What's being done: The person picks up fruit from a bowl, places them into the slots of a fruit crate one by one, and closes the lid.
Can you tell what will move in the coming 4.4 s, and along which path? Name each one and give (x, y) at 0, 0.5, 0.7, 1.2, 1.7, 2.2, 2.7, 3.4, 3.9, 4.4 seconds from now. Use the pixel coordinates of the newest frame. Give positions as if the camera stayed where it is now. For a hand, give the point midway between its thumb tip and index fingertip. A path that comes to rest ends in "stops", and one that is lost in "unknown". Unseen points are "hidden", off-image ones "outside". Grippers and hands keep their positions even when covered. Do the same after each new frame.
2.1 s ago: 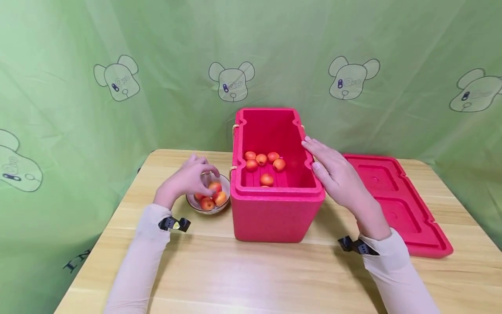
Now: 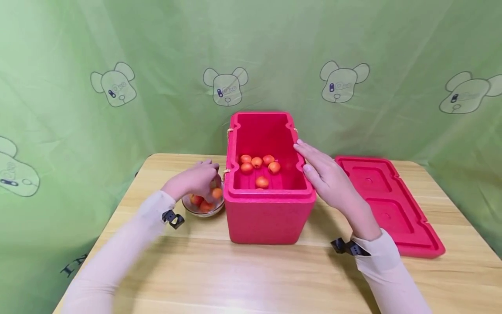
small yellow-orange fruit: (217, 193) (215, 157) (222, 141) (227, 128) (248, 124) (284, 117) (284, 128) (278, 133) (277, 179) (277, 179)
left hand: (229, 196) (229, 161) (236, 145) (241, 132) (263, 124) (294, 120) (294, 129) (287, 134) stops

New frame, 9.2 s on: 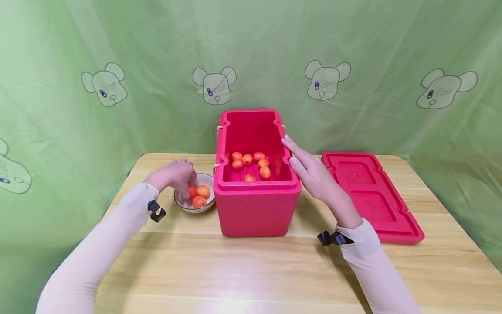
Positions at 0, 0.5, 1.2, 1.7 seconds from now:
small red-orange fruit: (191, 192) (188, 179) (202, 137) (236, 113)
left hand: (201, 192) (201, 180) (214, 140) (245, 117)

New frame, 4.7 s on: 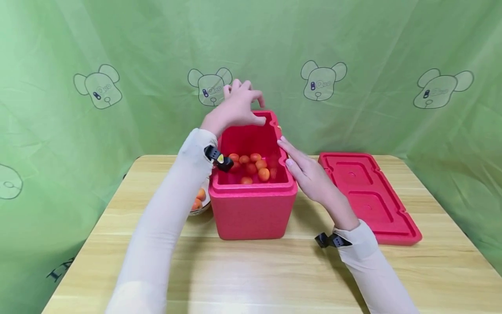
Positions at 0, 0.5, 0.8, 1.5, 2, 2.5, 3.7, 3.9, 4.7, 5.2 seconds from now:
small orange fruit with red blush: (196, 204) (196, 204) (196, 204) (196, 204) (196, 204) (196, 204) (194, 202) (194, 201) (182, 186) (181, 162)
left hand: (276, 115) (248, 109) (222, 129) (213, 166) (214, 183) (209, 197) (207, 203) (208, 201) (197, 187) (197, 164)

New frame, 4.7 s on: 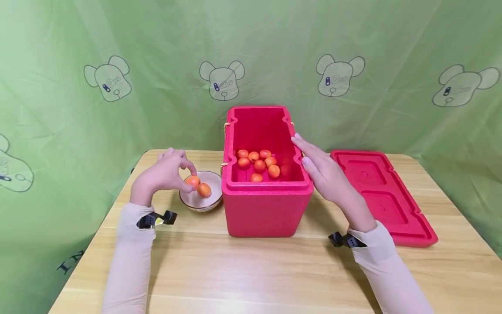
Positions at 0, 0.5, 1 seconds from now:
small orange fruit with red blush: (192, 182) (193, 159) (217, 121)
left hand: (207, 184) (209, 161) (231, 125)

